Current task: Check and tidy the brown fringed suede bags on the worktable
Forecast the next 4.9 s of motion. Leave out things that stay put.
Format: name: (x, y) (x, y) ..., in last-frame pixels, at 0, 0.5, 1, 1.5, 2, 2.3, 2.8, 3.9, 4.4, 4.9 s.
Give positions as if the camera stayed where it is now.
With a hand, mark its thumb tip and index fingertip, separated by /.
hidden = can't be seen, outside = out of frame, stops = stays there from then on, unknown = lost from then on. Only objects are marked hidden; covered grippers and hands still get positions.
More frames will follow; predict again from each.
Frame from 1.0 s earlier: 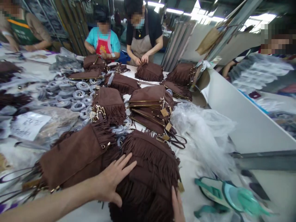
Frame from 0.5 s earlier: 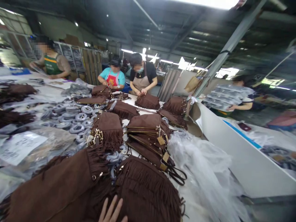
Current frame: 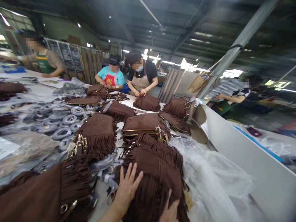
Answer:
stack of brown fringed suede bags: (155, 176) (153, 146) (153, 136) (153, 141) stops
stack of brown bags with gold zippers: (146, 126) (146, 115) (146, 108) stops
stack of brown fringed bags with gold clasps: (96, 136) (96, 136) (96, 136) (96, 136) (96, 136) (96, 136) (96, 136) (101, 132) (57, 114) outside
coiled strap in plastic wrap: hidden hidden hidden (117, 140) (110, 203) outside outside stops
coiled strap in plastic wrap: hidden hidden hidden (133, 153) (127, 191) (126, 208) hidden hidden hidden hidden
left hand: (128, 182)/(144, 171) (139, 145)/(146, 138) (140, 141)/(145, 127) (123, 155)/(121, 147) outside/(120, 210) outside outside (93, 125)/(96, 129) unknown
right hand: (164, 206)/(171, 191) (162, 160)/(166, 150) (159, 142)/(165, 136) (141, 157)/(139, 149) (132, 207)/(121, 196) outside/(116, 221) unknown

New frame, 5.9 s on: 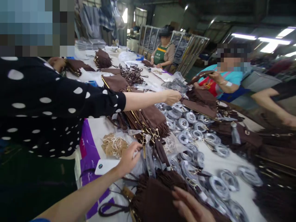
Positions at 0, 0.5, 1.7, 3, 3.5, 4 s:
left hand: (138, 154)/(142, 149) outside/(153, 206) outside/(154, 208) outside outside (102, 209)/(105, 216)
right hand: (177, 203)/(172, 190) outside outside unknown

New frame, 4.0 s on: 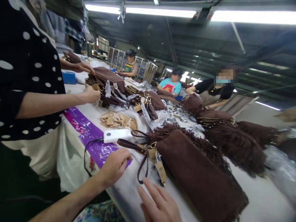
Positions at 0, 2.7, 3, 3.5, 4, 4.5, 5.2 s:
brown fringed suede bag: (178, 133) (178, 133) (178, 133) (193, 130) (202, 128) stops
coiled wrapped strap with gold clasp: hidden hidden hidden hidden hidden (176, 120) (219, 151)
brown fringed suede bag with wrist strap: (199, 173) (199, 173) (199, 173) (185, 161) (187, 158) (194, 158) (262, 188)
left hand: (125, 159)/(130, 163) (213, 204)/(202, 209) (184, 131)/(179, 131) unknown
right hand: (146, 204)/(138, 192) (214, 179)/(202, 175) (220, 151)/(209, 152) (215, 163)/(210, 166) (211, 164)/(207, 163) (215, 163)/(209, 162) (228, 167)/(218, 172)

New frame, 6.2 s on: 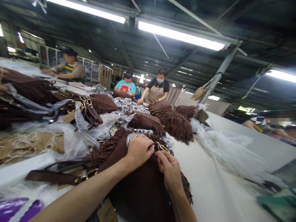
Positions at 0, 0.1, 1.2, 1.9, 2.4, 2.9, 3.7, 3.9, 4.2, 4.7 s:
coiled wrapped strap with gold clasp: (134, 140) (134, 140) hidden hidden hidden outside hidden hidden outside hidden
brown fringed suede bag with wrist strap: (141, 182) (141, 182) (142, 187) (144, 186) (163, 187) (162, 192) (148, 201) (149, 204) (147, 203) (150, 206)
left hand: (153, 146)/(152, 149) (153, 147)/(152, 150) (161, 138)/(162, 143) (122, 203)/(127, 195) (135, 170)/(134, 173) (136, 179)/(135, 175) (110, 195)/(115, 193) (109, 200)/(120, 192) (103, 205)/(121, 189) (106, 196)/(126, 187)
right hand: (158, 152)/(157, 159) (158, 151)/(158, 159) (168, 151)/(174, 146) outside outside outside outside outside outside outside

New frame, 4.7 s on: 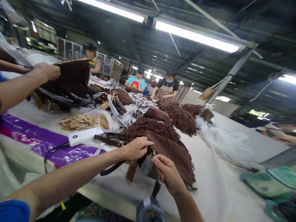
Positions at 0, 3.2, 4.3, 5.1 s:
coiled wrapped strap with gold clasp: (150, 212) hidden (154, 202) (150, 188)
brown fringed suede bag with wrist strap: (169, 155) (162, 153) (165, 150) (165, 151)
left hand: (145, 148)/(155, 146) (139, 155)/(146, 152) (147, 135)/(145, 138) (148, 146)/(151, 143)

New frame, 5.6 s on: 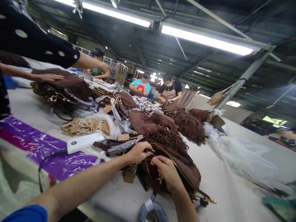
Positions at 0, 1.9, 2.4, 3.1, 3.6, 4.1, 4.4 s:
coiled wrapped strap with gold clasp: (152, 213) hidden (145, 192) (145, 198) (145, 199) stops
brown fringed suede bag with wrist strap: (172, 163) (167, 157) (172, 164) (172, 166) stops
left hand: (151, 154)/(154, 154) (158, 164)/(157, 169) (155, 164)/(156, 163) (156, 163)/(158, 166) (157, 162)/(158, 166) (156, 162)/(157, 166) (154, 164)/(155, 168)

